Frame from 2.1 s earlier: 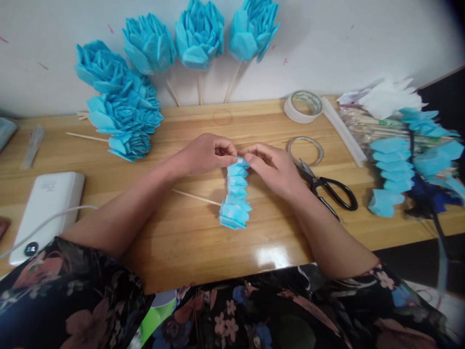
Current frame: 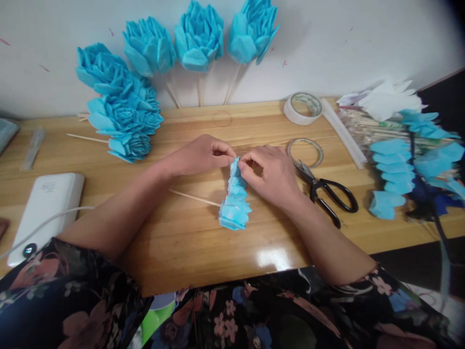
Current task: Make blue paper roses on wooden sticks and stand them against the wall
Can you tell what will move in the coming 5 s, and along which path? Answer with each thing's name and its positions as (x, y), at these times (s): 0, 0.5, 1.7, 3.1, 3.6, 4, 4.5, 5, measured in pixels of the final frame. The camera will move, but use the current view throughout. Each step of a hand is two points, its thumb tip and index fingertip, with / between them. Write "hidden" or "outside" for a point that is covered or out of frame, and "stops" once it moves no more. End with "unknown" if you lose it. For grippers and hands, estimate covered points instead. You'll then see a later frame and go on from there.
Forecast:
left hand: (235, 163)/(236, 167) (235, 162)/(237, 166) (245, 153)/(242, 155) (162, 308)/(176, 307) (159, 337)/outside (196, 221)/(203, 206) (202, 194)/(199, 197) (203, 193)/(199, 197)
right hand: (241, 163)/(242, 169) (244, 163)/(243, 171) (249, 157)/(247, 165) outside unknown

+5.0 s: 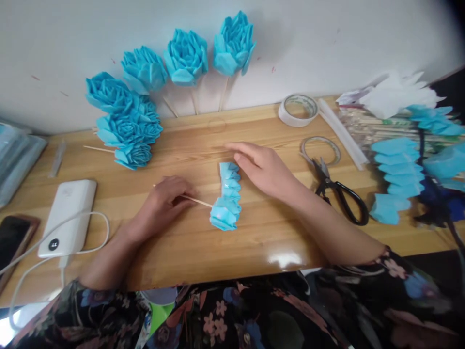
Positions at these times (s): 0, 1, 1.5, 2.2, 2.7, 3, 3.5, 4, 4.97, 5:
blue paper rose with petal strip on a wooden stick: (226, 208) (227, 204) (228, 203) (229, 199) (228, 199) (226, 199) (227, 197) stops
left hand: (196, 197)/(193, 200) (196, 197)/(194, 199) (196, 196)/(194, 201) (194, 195)/(193, 201) (194, 194)/(193, 200) (193, 193)/(193, 199) (192, 193)/(193, 198) (198, 192)/(195, 195) (195, 189)/(217, 182) (196, 189)/(218, 183)
right hand: (238, 156)/(222, 150) (238, 164)/(238, 168) (237, 159)/(238, 163) (233, 166)/(234, 171) (230, 175)/(232, 177) (230, 177)/(231, 179) (228, 178)/(230, 181) (227, 178)/(230, 180) (231, 173)/(225, 176) (231, 173)/(225, 176)

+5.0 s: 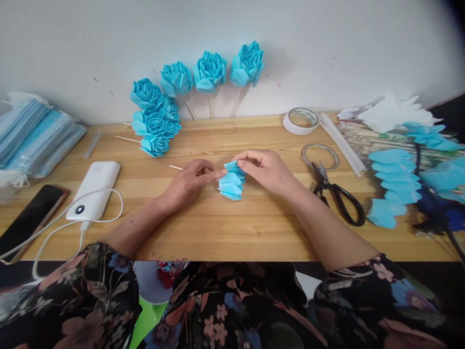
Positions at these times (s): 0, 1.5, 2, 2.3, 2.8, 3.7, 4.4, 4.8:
left hand: (205, 177)/(225, 174) (209, 176)/(225, 178) (207, 174)/(225, 168) (201, 173)/(220, 167) (206, 178)/(219, 177) (203, 177)/(221, 173) (201, 180)/(221, 175) (209, 183)/(217, 182)
right hand: (237, 163)/(231, 167) (235, 173)/(228, 176) (241, 176)/(222, 164) (239, 174)/(223, 159) (232, 172)/(227, 174) (237, 171)/(225, 166) (236, 176)/(219, 172) (234, 179)/(224, 180)

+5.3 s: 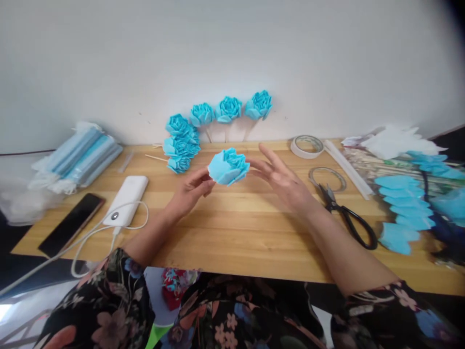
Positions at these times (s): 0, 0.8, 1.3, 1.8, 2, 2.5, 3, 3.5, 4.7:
blue paper rose with petal strip on a wooden stick: (229, 168) (263, 170) (254, 163) (264, 182) (265, 192) (260, 192) (230, 130) (238, 138) (229, 143)
left hand: (216, 178)/(219, 174) (250, 194)/(254, 188) (250, 186)/(254, 185) (250, 192)/(246, 198) (254, 197)/(248, 206) (254, 200)/(245, 206) (244, 153)/(244, 152) (240, 161)/(243, 162) (211, 153)/(208, 113)
right hand: (267, 173)/(256, 144) (280, 180)/(246, 152) (276, 162)/(251, 149) (256, 221)/(275, 134) (248, 223)/(269, 149) (244, 211)/(249, 171) (247, 180)/(238, 176) (238, 191)/(234, 189) (239, 191)/(239, 192)

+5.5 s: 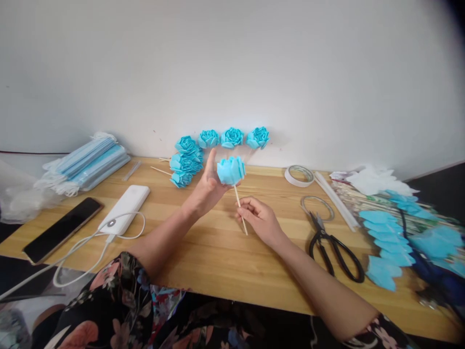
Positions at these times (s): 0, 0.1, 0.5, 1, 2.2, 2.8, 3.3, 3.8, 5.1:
blue paper rose with petal strip on a wooden stick: (231, 171) (230, 171) (224, 179) (230, 177) (224, 183) (233, 188) (236, 196) (234, 197) (233, 187)
left hand: (216, 178)/(220, 146) (213, 176)/(221, 146) (232, 184)/(228, 149) (227, 189)/(227, 146) (214, 186)/(233, 151) (237, 211)/(232, 147) (245, 235)/(231, 144) (246, 215)/(238, 152) (224, 177)/(222, 180)
right hand: (237, 209)/(236, 207) (236, 210)/(234, 208) (232, 217)/(230, 215) (233, 215)/(231, 215) (232, 219)/(227, 221) (236, 215)/(232, 217) (236, 213)/(234, 214) (235, 213)/(234, 215) (247, 199)/(242, 198)

